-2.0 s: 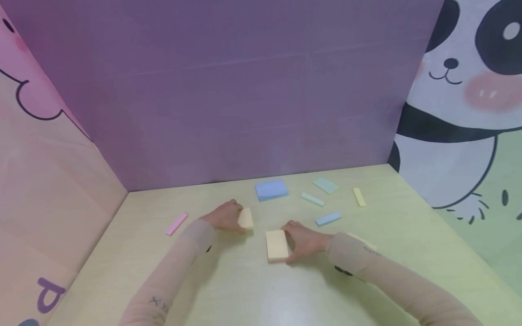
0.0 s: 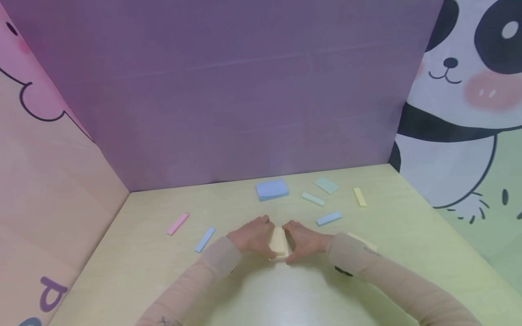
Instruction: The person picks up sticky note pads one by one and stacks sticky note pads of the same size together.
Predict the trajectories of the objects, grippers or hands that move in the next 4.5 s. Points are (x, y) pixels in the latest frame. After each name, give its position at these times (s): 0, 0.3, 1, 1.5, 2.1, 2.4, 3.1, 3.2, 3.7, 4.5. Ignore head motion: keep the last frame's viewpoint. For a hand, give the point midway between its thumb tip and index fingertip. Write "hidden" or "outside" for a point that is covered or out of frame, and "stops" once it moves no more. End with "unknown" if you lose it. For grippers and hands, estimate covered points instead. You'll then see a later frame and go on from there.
right hand: (284, 247) (283, 246) (283, 245) (283, 245) (283, 245) (284, 245) (284, 246) (283, 245) (283, 245) (311, 192)

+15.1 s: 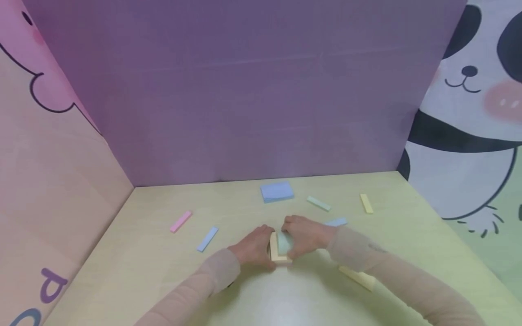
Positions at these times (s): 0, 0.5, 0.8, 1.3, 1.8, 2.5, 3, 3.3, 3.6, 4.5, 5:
left hand: (277, 252) (277, 253) (277, 252) (277, 252) (277, 250) (277, 250) (277, 251) (277, 250) (277, 251) (281, 245) (321, 274)
right hand: (287, 245) (286, 249) (285, 249) (288, 247) (291, 250) (288, 250) (287, 251) (288, 251) (288, 251) (309, 228) (359, 231)

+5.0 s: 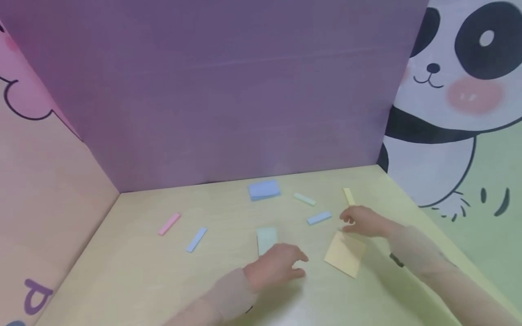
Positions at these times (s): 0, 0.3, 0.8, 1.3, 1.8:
left hand: (307, 267) (322, 266) (332, 261) (324, 253) unknown
right hand: (342, 224) (350, 234) (343, 237) (340, 237) unknown

